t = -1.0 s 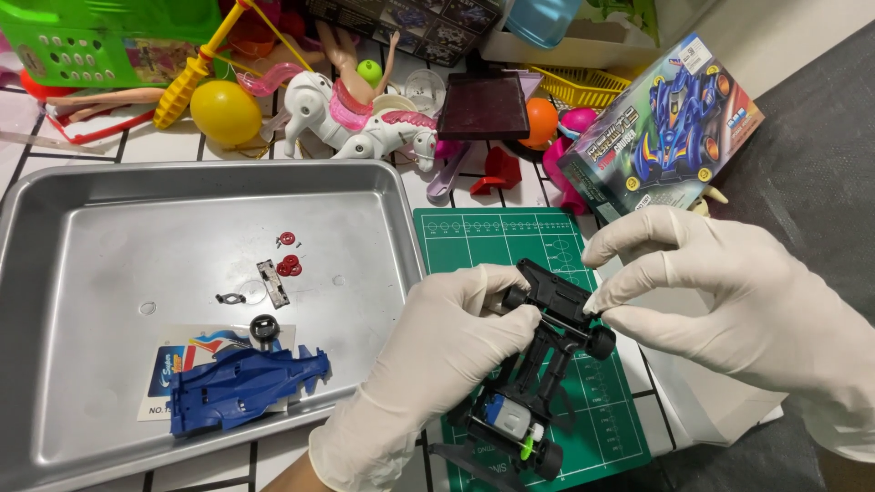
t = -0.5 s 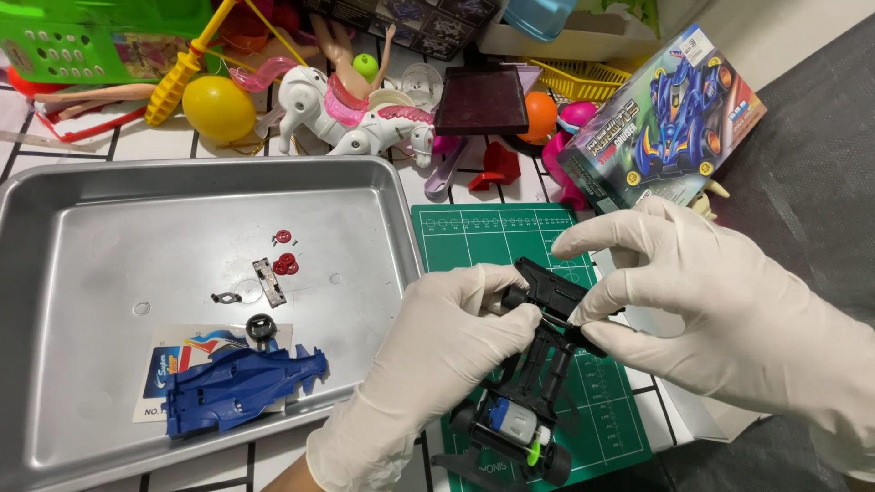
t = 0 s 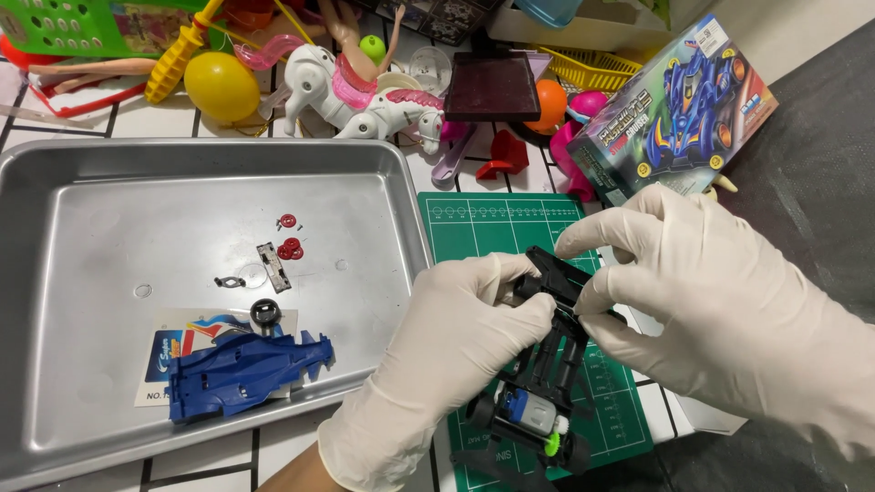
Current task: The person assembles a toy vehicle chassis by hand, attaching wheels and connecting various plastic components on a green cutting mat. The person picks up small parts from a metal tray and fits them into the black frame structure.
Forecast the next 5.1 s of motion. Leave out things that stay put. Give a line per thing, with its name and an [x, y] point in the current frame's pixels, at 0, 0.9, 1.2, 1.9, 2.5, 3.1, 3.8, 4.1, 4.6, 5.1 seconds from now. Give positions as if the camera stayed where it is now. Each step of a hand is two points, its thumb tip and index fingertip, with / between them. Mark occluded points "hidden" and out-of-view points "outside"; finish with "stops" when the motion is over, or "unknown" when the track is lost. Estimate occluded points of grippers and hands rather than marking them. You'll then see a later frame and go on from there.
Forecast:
black toy car chassis: [543, 362] [539, 361] [538, 351] [512, 311] [506, 310] stops
left hand: [543, 303]/[550, 313] [538, 299]/[513, 316] [531, 294]/[526, 304] [506, 263]/[510, 251] [494, 270]/[494, 257] [492, 273]/[489, 255] [491, 265]/[488, 259] stops
right hand: [599, 298]/[604, 322] [570, 301]/[575, 298] [581, 297]/[568, 290] [561, 251]/[507, 212] [521, 269]/[504, 247] [511, 269]/[501, 250] [510, 263]/[498, 248] [509, 261]/[498, 247] stops

